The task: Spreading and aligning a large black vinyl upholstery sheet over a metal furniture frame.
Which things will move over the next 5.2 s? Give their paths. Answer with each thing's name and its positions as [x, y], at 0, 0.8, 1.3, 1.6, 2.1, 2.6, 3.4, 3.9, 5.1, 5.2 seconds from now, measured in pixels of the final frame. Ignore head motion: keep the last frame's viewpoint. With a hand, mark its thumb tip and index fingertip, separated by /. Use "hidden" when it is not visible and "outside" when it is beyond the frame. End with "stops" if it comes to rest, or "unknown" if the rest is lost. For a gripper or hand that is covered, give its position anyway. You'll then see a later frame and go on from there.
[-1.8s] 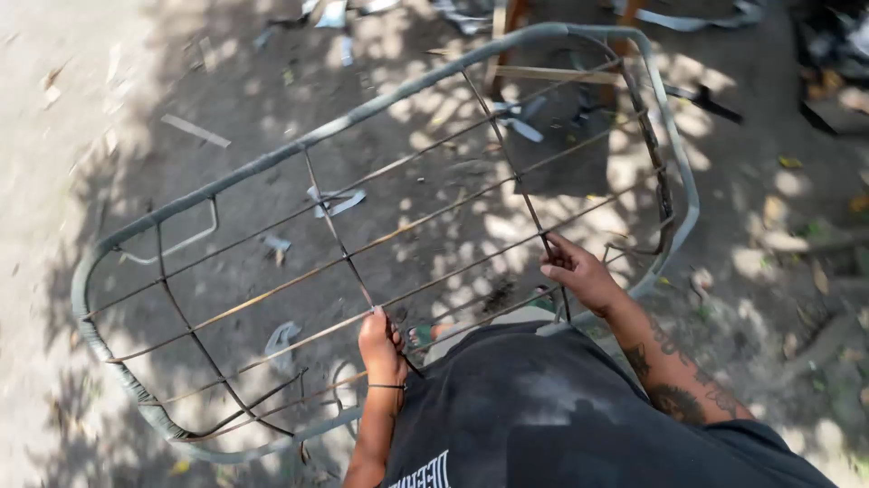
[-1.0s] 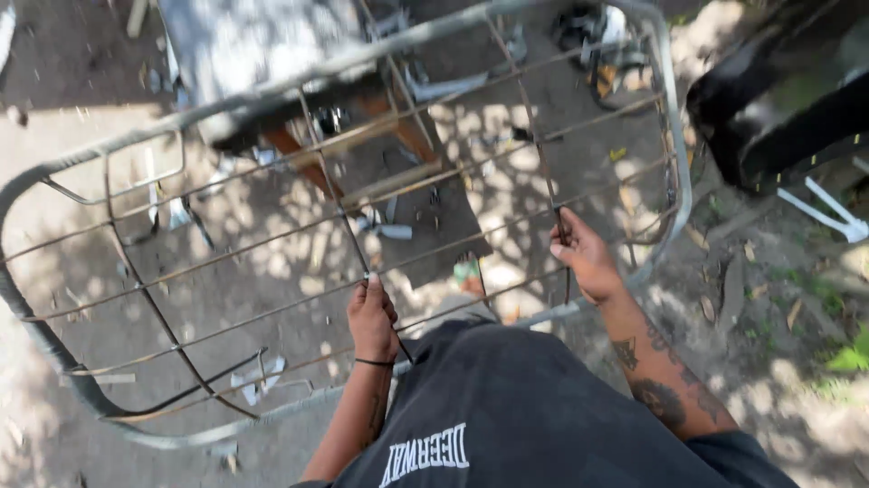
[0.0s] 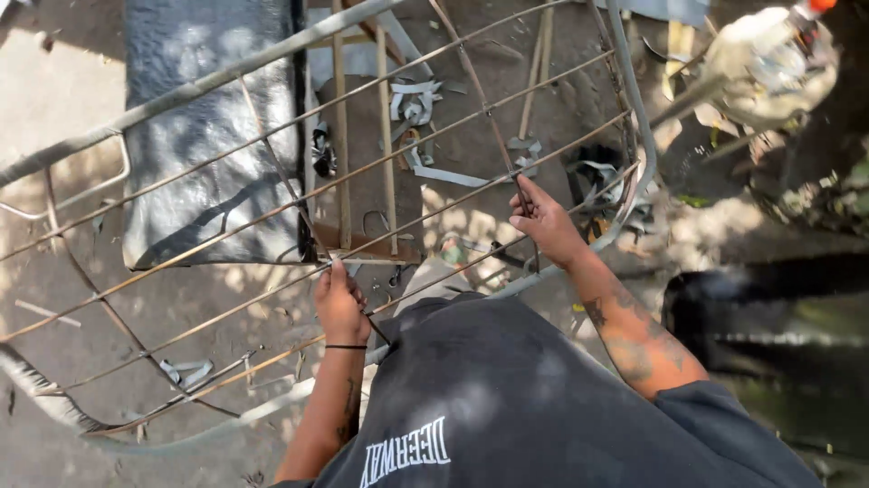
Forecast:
metal wire furniture frame: [312, 203] [241, 85] outside outside outside outside outside outside outside outside
left hand: [335, 262]/[343, 281] [302, 164]/[312, 173] [317, 77]/[333, 81] [312, 44]/[328, 47] [270, 35]/[279, 33] [239, 30]/[247, 45] [241, 50]/[247, 65] [239, 59]/[249, 75] outside/[244, 10] outside
right hand: [514, 221]/[524, 177] [426, 60]/[418, 25] outside outside outside outside outside outside outside outside

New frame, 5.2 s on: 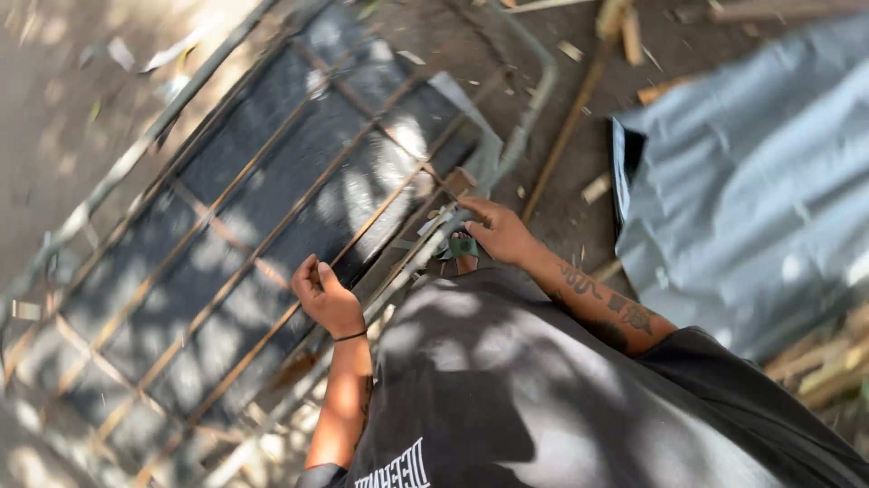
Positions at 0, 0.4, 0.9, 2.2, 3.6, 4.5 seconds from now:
large black vinyl sheet with grey backing: [754, 183] [754, 183] [754, 183] [754, 183] [741, 217] outside
left hand: [319, 266]/[313, 259] [389, 255]/[390, 246] [563, 262]/[569, 255] [724, 227]/[714, 224] [658, 219]/[657, 214] outside
right hand: [475, 221]/[460, 199] [528, 337]/[526, 316] [601, 395]/[602, 374] [724, 293]/[713, 289] [702, 250]/[694, 249] [813, 351]/[811, 336]

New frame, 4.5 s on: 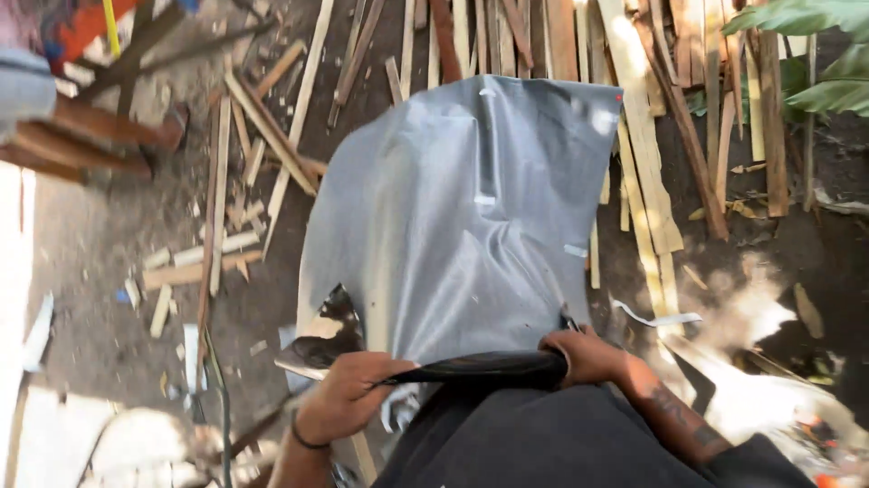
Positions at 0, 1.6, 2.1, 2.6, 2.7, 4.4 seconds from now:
large black vinyl sheet with grey backing: [455, 230] hidden hidden outside outside outside

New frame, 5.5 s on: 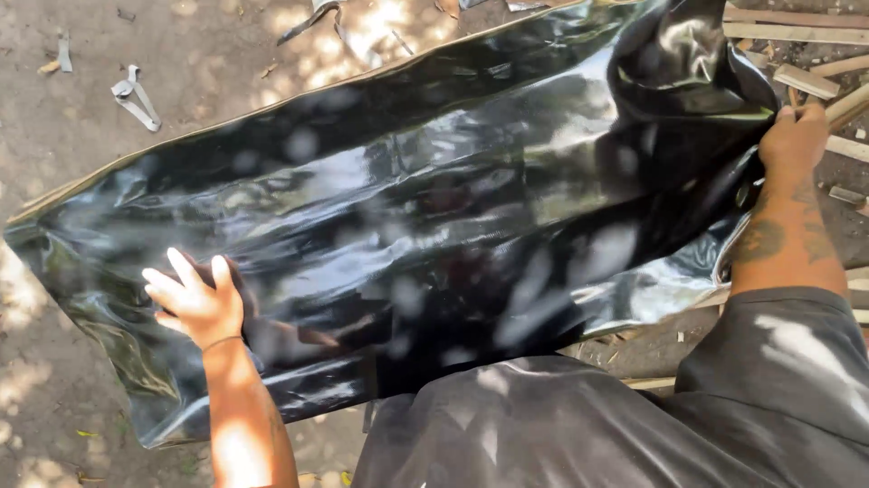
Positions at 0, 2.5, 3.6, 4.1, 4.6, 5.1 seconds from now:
large black vinyl sheet with grey backing: [421, 217] [455, 221] [437, 230] [416, 249] [382, 266] [373, 294]
left hand: [221, 261]/[173, 253] [208, 399]/[221, 406] [212, 399]/[184, 410] [207, 410]/[188, 414] [216, 418]/[213, 442] [196, 404]/[205, 408]
right hand: [792, 103]/[793, 116] [722, 135]/[728, 136] [680, 156]/[692, 131] [663, 183]/[688, 159] [507, 272]/[522, 243] [486, 278]/[505, 247]

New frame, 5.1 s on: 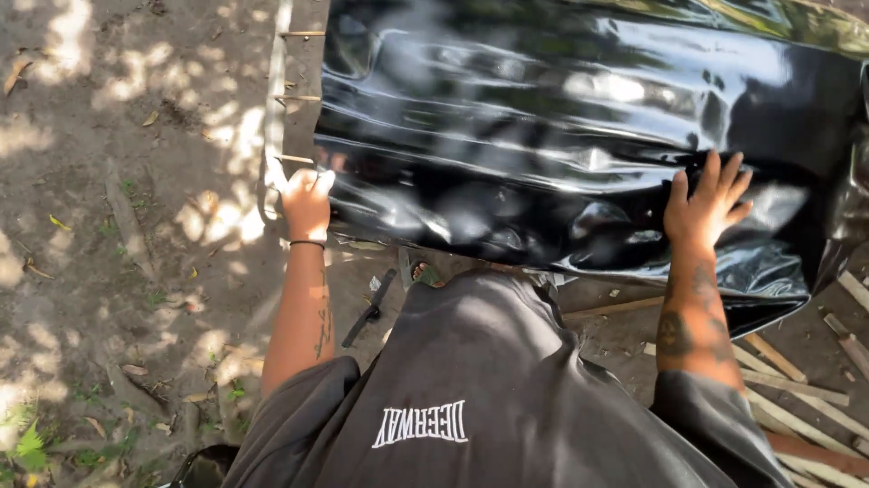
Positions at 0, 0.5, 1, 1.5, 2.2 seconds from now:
large black vinyl sheet with grey backing: [584, 136] [606, 137] [629, 145] [611, 129] [611, 131]
left hand: [325, 178]/[331, 185] [325, 163]/[315, 156] [555, 129]/[530, 96] [543, 92]/[510, 61] [531, 96]/[506, 69]
right hand: [682, 172]/[715, 150] [693, 119]/[732, 86] [727, 66]/[739, 32] [715, 14]/outside outside

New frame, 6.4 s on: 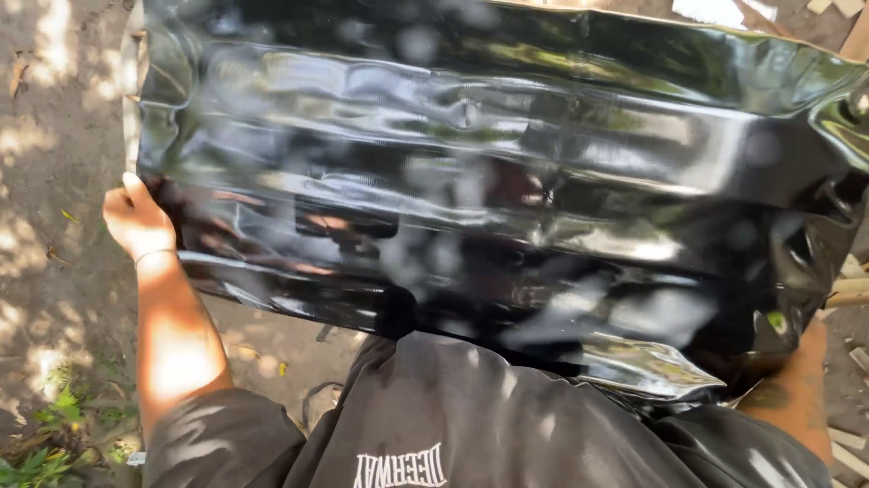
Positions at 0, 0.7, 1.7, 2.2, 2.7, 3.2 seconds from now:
large black vinyl sheet with grey backing: [489, 190] [474, 216] [394, 252] [314, 249] [283, 299] [382, 233]
left hand: [124, 172]/[141, 200] [207, 307]/[258, 277] [68, 277]/[60, 262] outside outside [285, 433]/[268, 424]

